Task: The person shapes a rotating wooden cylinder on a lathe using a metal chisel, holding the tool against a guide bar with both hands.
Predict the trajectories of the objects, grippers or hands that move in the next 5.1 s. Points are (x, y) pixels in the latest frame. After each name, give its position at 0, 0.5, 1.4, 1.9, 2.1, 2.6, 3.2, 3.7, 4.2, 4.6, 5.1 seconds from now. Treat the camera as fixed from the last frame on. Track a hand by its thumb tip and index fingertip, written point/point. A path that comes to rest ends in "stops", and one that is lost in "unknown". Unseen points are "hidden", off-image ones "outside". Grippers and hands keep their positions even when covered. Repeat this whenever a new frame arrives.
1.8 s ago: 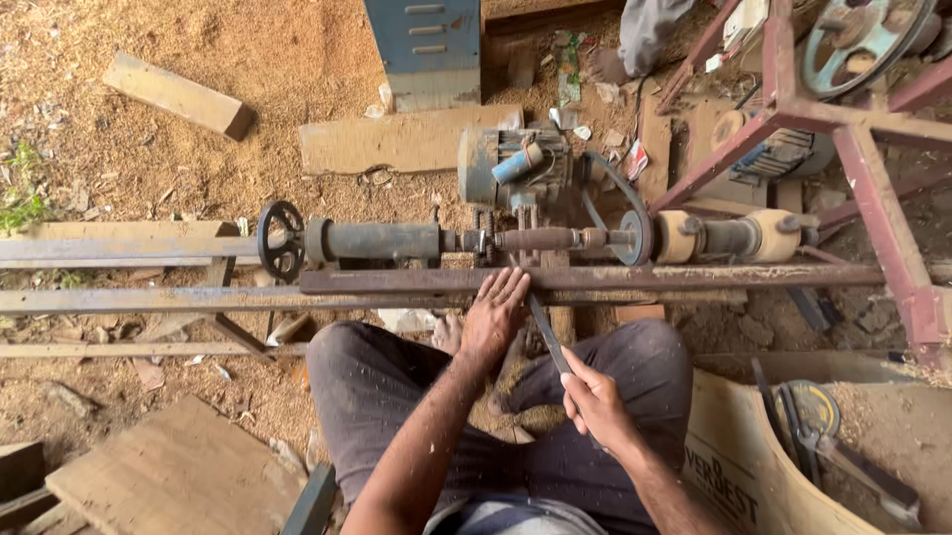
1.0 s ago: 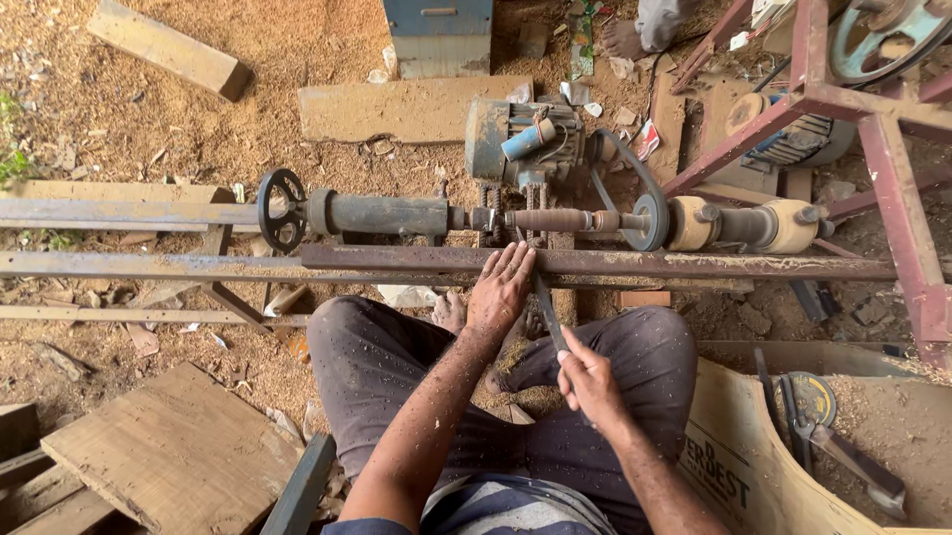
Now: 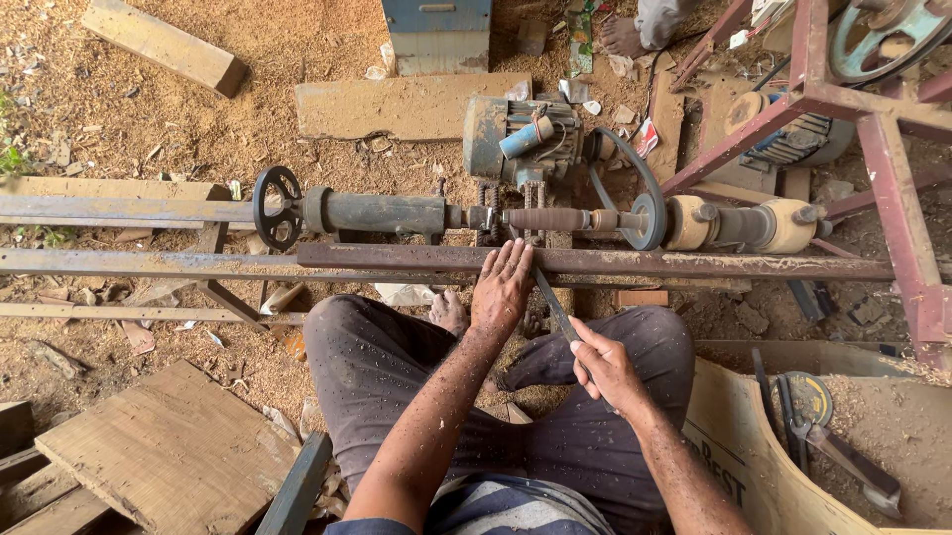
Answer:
long flat metal chisel: (565, 325) (560, 337) (574, 338) (584, 332) (585, 331) (580, 333) (602, 353) (578, 321) (575, 335) (582, 333) (595, 334)
left hand: (525, 280)/(526, 243) (547, 289)/(558, 255) (558, 289)/(565, 251) (576, 284)/(588, 249) (575, 284)/(586, 250) (565, 283)/(578, 249) (576, 313)/(596, 290) (584, 342)/(581, 329) (555, 290)/(584, 260) (556, 286)/(584, 256) (571, 288)/(595, 258)
right hand: (576, 345)/(573, 319) (560, 370)/(564, 341) (577, 366)/(581, 336) (585, 363)/(590, 336) (587, 362)/(592, 335) (585, 363)/(588, 336) (651, 358)/(605, 343) (578, 378)/(570, 362) (579, 365)/(580, 341) (585, 358)/(590, 330) (597, 358)/(599, 331)

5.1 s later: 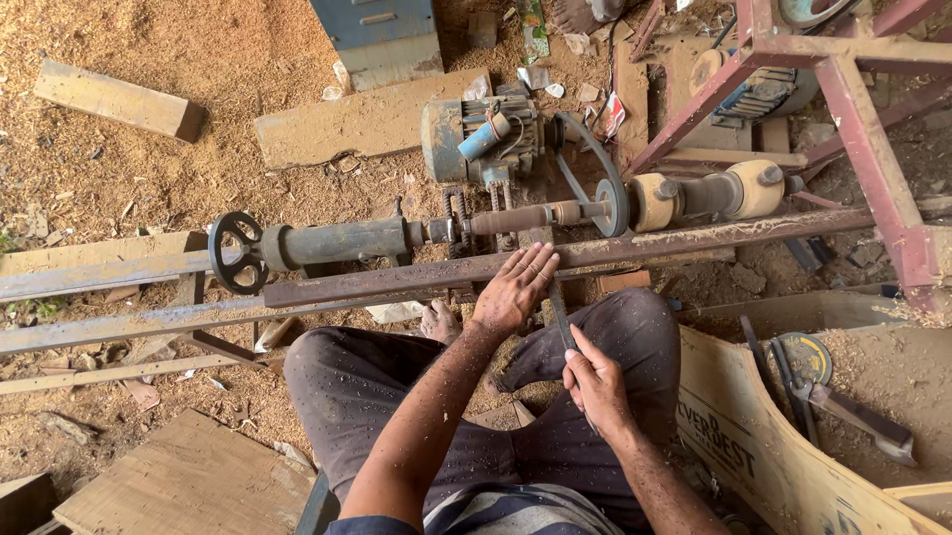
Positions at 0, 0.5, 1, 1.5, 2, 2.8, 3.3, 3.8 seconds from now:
long flat metal chisel: (567, 330) (576, 326) (592, 323) (599, 323) (590, 325) (550, 333) (527, 336) (507, 334)
left hand: (536, 287)/(554, 253) (544, 284)/(559, 249) (560, 284)/(564, 246) (557, 280)/(567, 246) (560, 285)/(562, 247) (526, 290)/(540, 255) (506, 293)/(523, 256) (493, 295)/(504, 257)
right hand: (571, 355)/(572, 326) (581, 352)/(581, 324) (602, 344)/(597, 315) (610, 340)/(605, 313) (596, 348)/(594, 318) (554, 359)/(556, 330) (531, 361)/(538, 331) (510, 362)/(517, 331)

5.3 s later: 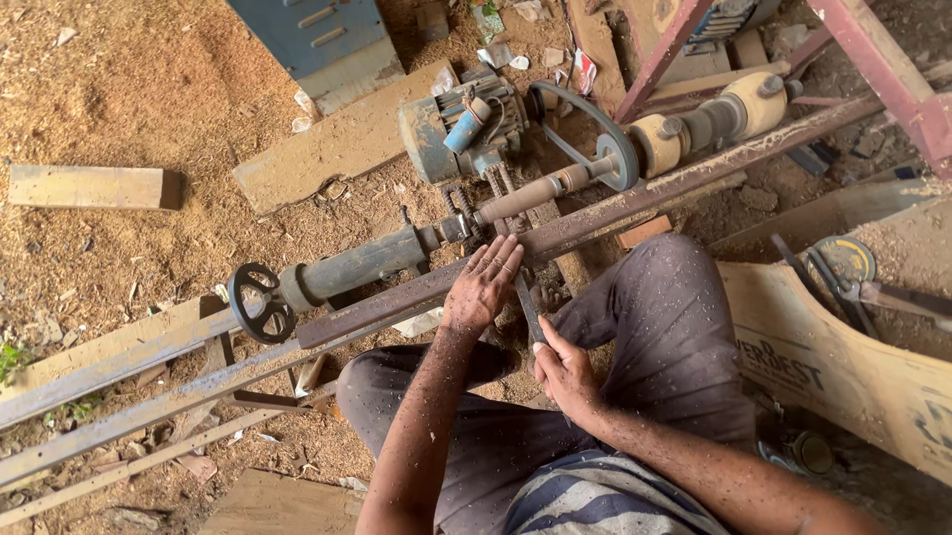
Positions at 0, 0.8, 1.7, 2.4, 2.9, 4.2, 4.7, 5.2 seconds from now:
long flat metal chisel: (534, 322) (525, 325) (520, 326) (518, 335) (516, 333) (528, 332) (530, 330) (537, 330)
right hand: (538, 350)/(540, 318) (527, 355)/(533, 320) (518, 357)/(527, 321) (517, 334)/(505, 331) (514, 334)/(503, 333) (526, 332)/(514, 330) (529, 332)/(516, 332) (535, 333)/(522, 332)

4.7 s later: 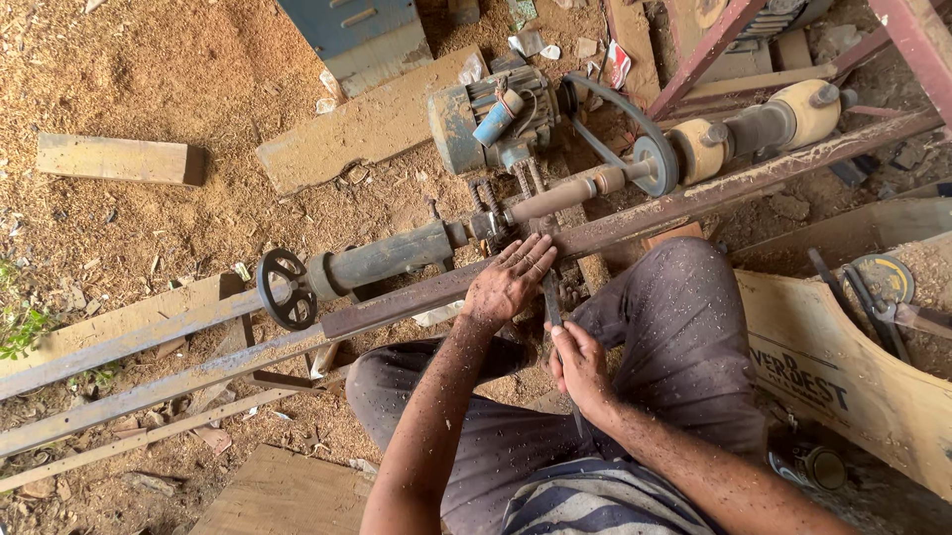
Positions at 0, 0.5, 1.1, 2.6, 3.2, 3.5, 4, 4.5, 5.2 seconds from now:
long flat metal chisel: (556, 327) (563, 327) (570, 327) (596, 316) (609, 312) (617, 309) (627, 302) (630, 298) (636, 298)
left hand: (539, 283)/(553, 245) (540, 285)/(556, 246) (548, 290)/(560, 247) (565, 279)/(571, 238) (568, 276)/(582, 236) (582, 272)/(591, 231) (590, 269)/(599, 227) (591, 268)/(602, 225) (602, 261)/(611, 222)
right hand: (557, 330)/(542, 328) (563, 331)/(547, 329) (570, 331)/(555, 329) (598, 320)/(580, 320) (612, 316)/(593, 318) (619, 312)/(601, 316) (631, 307)/(612, 308) (634, 304)/(616, 304) (641, 303)/(620, 306)

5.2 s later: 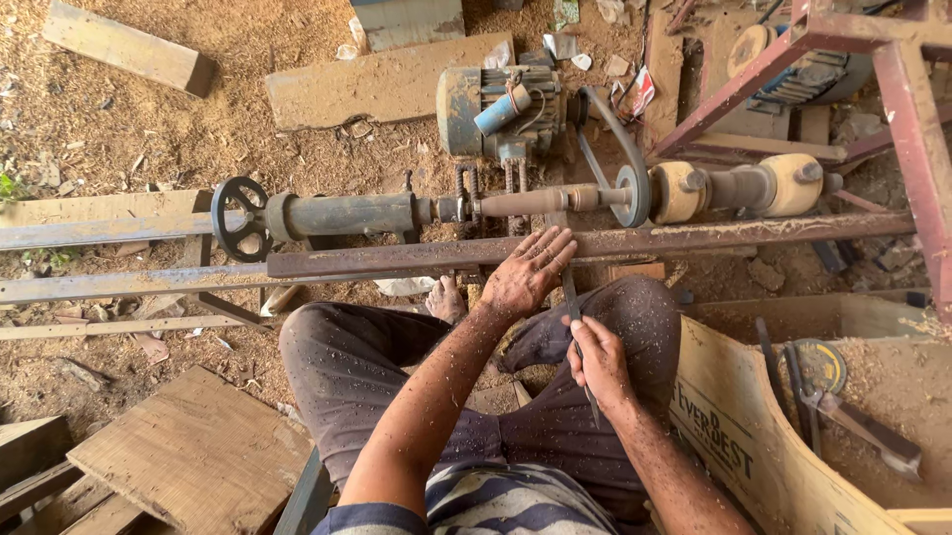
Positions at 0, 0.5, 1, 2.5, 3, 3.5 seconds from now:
long flat metal chisel: (577, 320) (580, 318) (581, 318) (542, 321) (524, 322) (605, 356)
left hand: (556, 276)/(574, 239) (563, 278)/(578, 239) (560, 276)/(580, 239) (524, 276)/(543, 241) (511, 281)/(525, 242) (503, 333)/(499, 310)
right hand: (578, 325)/(560, 323) (582, 324)/(564, 323) (583, 323)/(566, 320) (542, 326)/(528, 320) (524, 326)/(512, 321) (609, 367)/(591, 354)

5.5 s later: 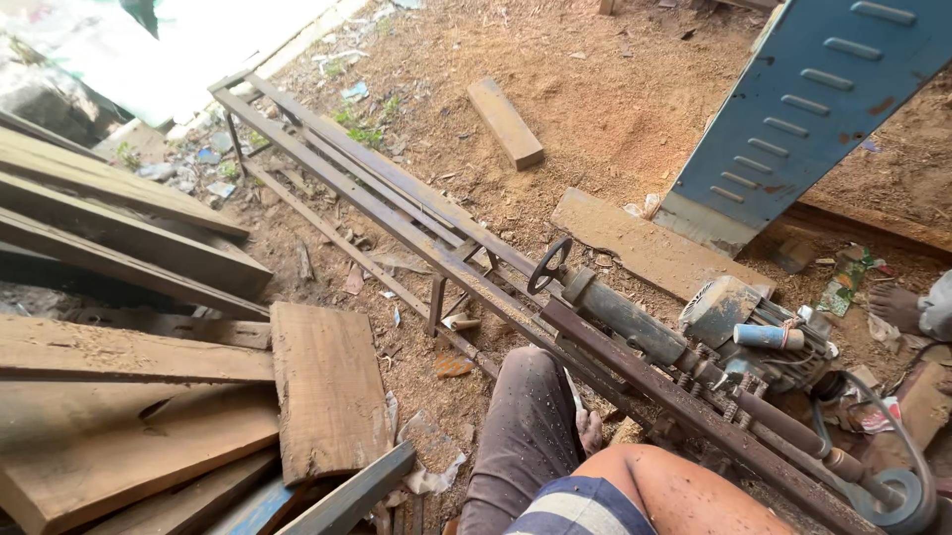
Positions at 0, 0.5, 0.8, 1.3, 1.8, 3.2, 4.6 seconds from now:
left hand: (867, 185)/(933, 238) (684, 22)/(744, 45) outside (741, 477)/(747, 471) outside/(776, 527) outside/(782, 525) outside

